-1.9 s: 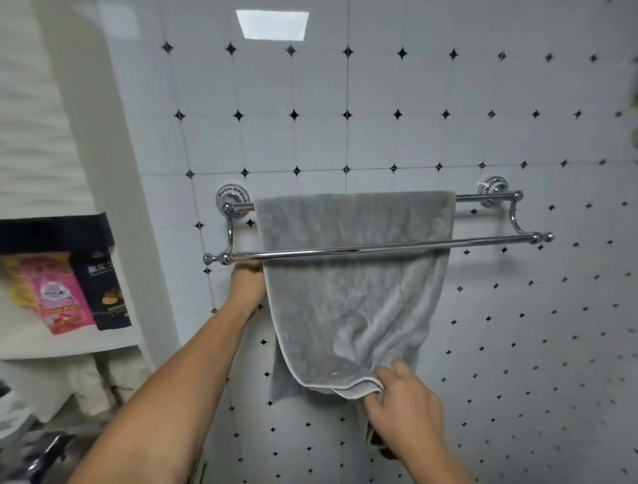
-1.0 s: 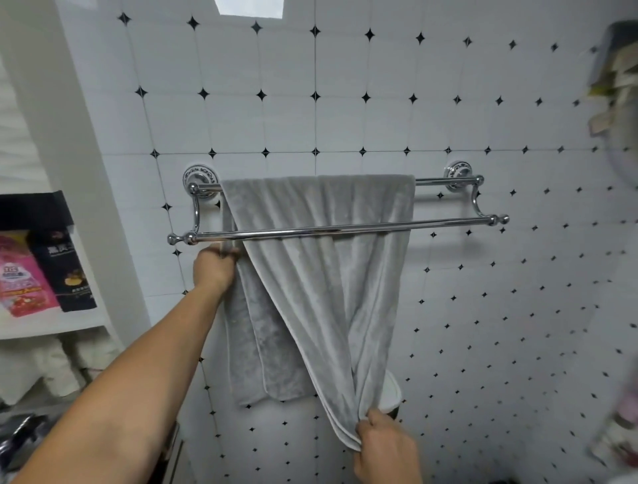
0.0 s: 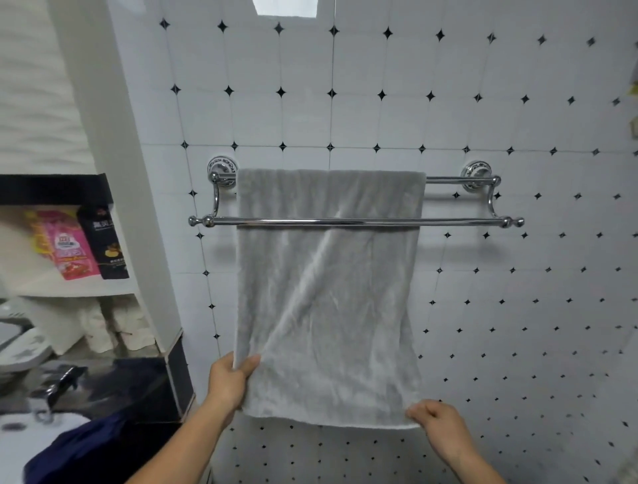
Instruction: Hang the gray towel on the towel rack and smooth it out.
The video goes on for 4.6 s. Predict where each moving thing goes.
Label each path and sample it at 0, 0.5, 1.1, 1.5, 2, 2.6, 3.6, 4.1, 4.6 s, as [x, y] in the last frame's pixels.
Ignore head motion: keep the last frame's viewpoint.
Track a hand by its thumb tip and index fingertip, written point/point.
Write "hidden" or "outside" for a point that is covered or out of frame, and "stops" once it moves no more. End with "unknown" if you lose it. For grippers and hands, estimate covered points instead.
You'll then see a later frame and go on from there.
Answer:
gray towel: [327, 294] [325, 273] [327, 264] [326, 269] [334, 265] [331, 267] [318, 271] [320, 272] [328, 278]
left hand: [257, 356]/[257, 355] [231, 329]/[234, 338] [262, 191]/[247, 199] [261, 199]/[253, 203] [257, 195]/[254, 196] [228, 173]/[223, 172] [258, 275]/[246, 274] [258, 287]/[245, 286] [259, 331]/[258, 329]
right hand: [407, 413]/[414, 427] [428, 260]/[428, 263] [407, 202]/[415, 203] [414, 197]/[420, 206] [414, 194]/[418, 199] [443, 174]/[445, 188] [397, 295]/[401, 290] [373, 318]/[374, 310] [381, 328]/[382, 322]

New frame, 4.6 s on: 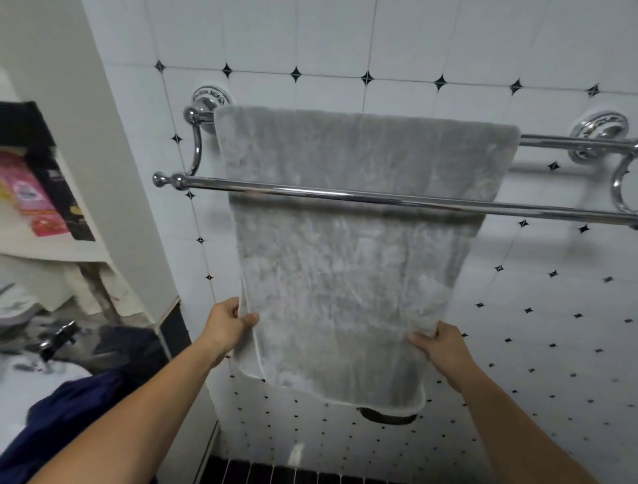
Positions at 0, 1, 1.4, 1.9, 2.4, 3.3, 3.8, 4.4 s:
gray towel: [349, 259] [362, 250] [360, 266] [368, 250] [367, 257] [375, 255] [366, 253] [348, 235]
left hand: [256, 317]/[255, 316] [268, 239]/[260, 224] [263, 237]/[258, 230] [279, 339]/[277, 326] [250, 367]/[250, 362] [260, 399]/[255, 389] [232, 319]/[232, 305] [284, 313]/[279, 301]
right hand: [407, 333]/[410, 324] [420, 256]/[423, 243] [437, 277]/[436, 272] [397, 348]/[405, 333] [404, 369]/[414, 365] [423, 410]/[432, 405] [439, 411]/[442, 414] [402, 342]/[409, 323]

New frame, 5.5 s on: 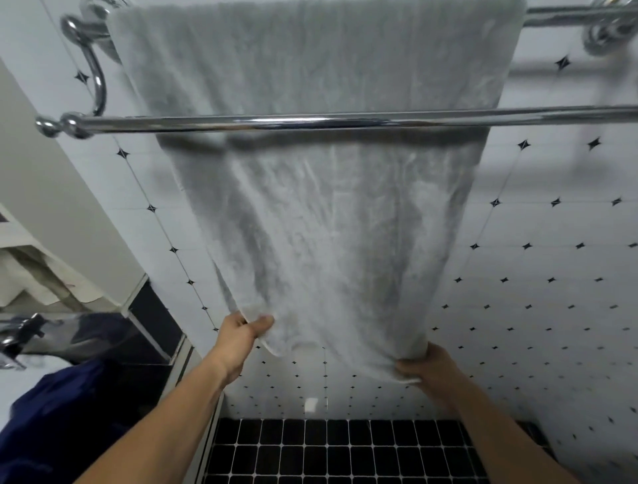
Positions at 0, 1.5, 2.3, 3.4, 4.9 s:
gray towel: [324, 180] [316, 200] [309, 190] [311, 207] [318, 182]
left hand: [270, 323]/[273, 316] [199, 254]/[209, 257] [137, 204]/[156, 202] outside [153, 193]/[161, 229]
right hand: [390, 368]/[398, 350] [419, 218]/[408, 191] [581, 25]/[564, 65] [512, 73]/[502, 87] [605, 89]/[560, 150]

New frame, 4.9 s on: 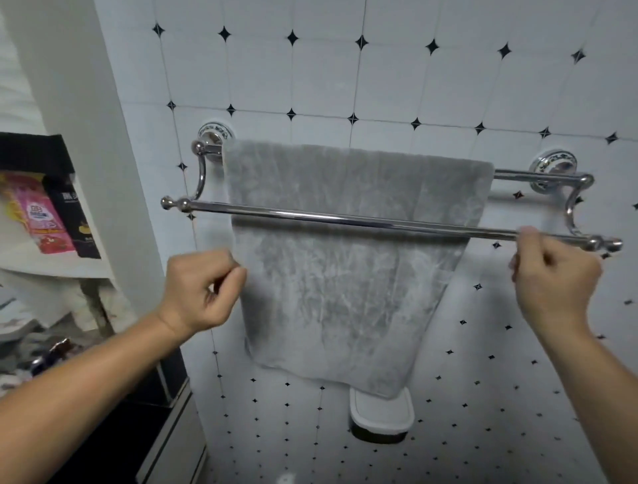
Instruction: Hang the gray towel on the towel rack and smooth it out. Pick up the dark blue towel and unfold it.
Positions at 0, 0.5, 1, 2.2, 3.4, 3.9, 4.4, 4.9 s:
gray towel: [344, 261] [353, 261] [347, 259] [346, 272] [351, 237] stops
dark blue towel: [75, 388] [75, 388] [75, 388] [75, 388] [75, 388] [75, 388] outside [12, 470]
left hand: [238, 258]/[232, 281] [253, 276]/[235, 286] [253, 265]/[240, 257] [240, 251]/[228, 234] [182, 302]/[178, 290] outside/[3, 443] outside [106, 390]/[108, 373]
right hand: [530, 226]/[509, 258] [419, 296]/[424, 294] [425, 280]/[444, 271] [444, 262]/[452, 278] [339, 302]/[365, 324] [98, 414]/[118, 435] outside [145, 356]/[152, 358]

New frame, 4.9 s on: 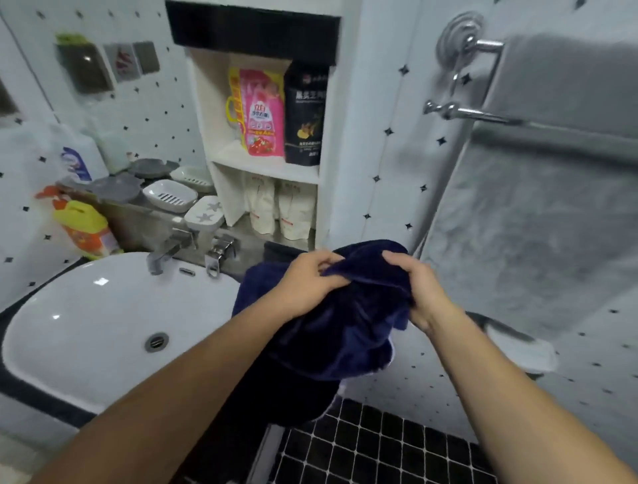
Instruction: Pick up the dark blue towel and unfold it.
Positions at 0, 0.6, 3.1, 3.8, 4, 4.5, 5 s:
dark blue towel: [329, 324] [469, 324] [424, 299] [482, 344] [489, 353] [440, 320] [383, 306]
left hand: [352, 281]/[351, 267] [567, 322]/[568, 272] [529, 50]/[541, 43] outside outside outside [531, 138]/[565, 146]
right hand: [381, 258]/[370, 262] outside outside outside outside outside [619, 389]/outside

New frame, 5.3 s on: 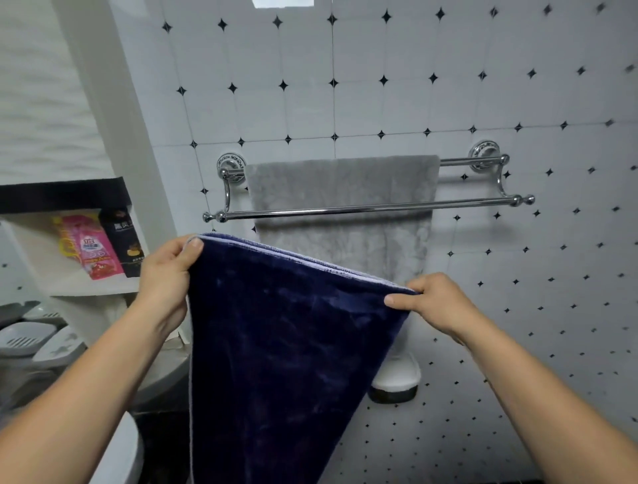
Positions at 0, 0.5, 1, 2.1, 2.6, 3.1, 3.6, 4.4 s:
dark blue towel: [284, 359] [316, 350] [345, 383] [311, 379] [316, 399] [304, 361] [311, 368] [311, 392]
left hand: [198, 241]/[208, 241] [213, 241]/[218, 249] [238, 278]/[239, 285] [217, 272]/[219, 278] [215, 280]/[216, 291] [215, 260]/[216, 269] [212, 264]/[214, 274] [213, 276]/[215, 287]
right hand: [384, 302]/[400, 309] [405, 251]/[415, 250] [410, 275]/[437, 272] [410, 275]/[404, 273] [406, 283]/[401, 282] [406, 274]/[405, 271] [399, 274]/[399, 272] [401, 276]/[398, 276]

